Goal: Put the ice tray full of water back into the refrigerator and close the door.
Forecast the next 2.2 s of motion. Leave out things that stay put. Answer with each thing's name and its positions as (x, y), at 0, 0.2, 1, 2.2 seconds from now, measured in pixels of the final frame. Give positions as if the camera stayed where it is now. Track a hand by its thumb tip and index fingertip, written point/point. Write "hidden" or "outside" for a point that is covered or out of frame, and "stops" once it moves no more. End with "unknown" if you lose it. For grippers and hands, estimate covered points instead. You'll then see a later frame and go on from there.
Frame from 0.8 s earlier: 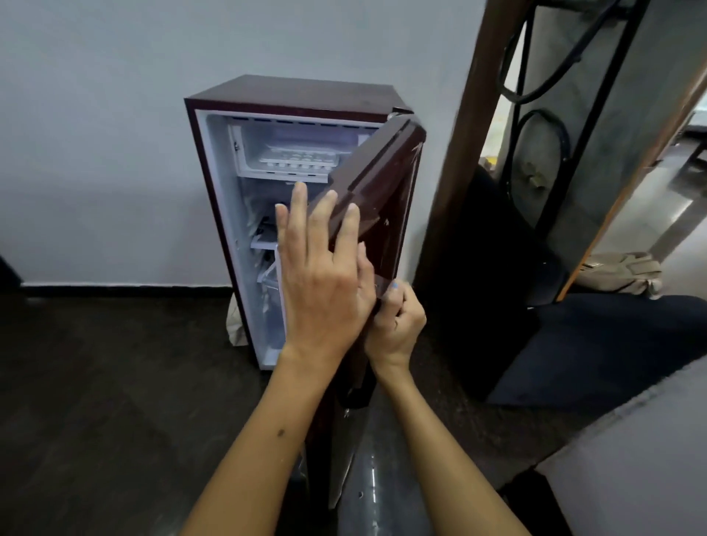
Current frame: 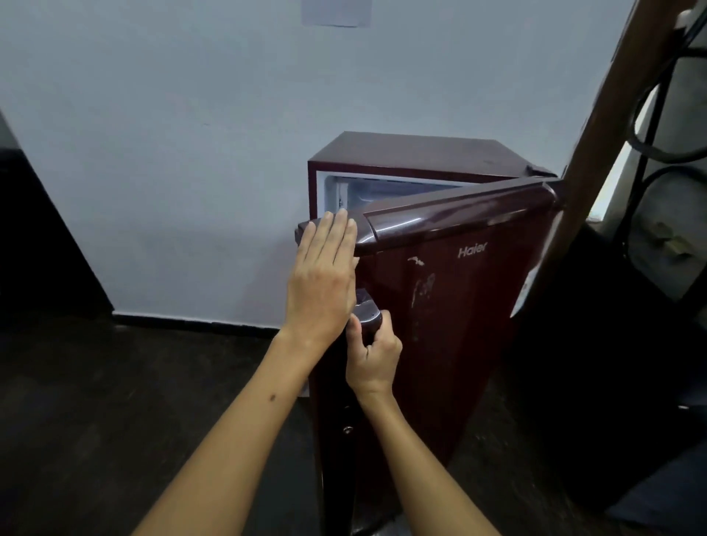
maroon refrigerator door: (425, 326) (404, 308) (393, 277) (397, 267)
left hand: (350, 253)/(346, 219) (330, 229)/(328, 202) (319, 191)/(321, 174) (323, 182)/(324, 162)
right hand: (352, 312)/(360, 325) (324, 286)/(337, 300) (298, 246)/(319, 257) (303, 240)/(318, 245)

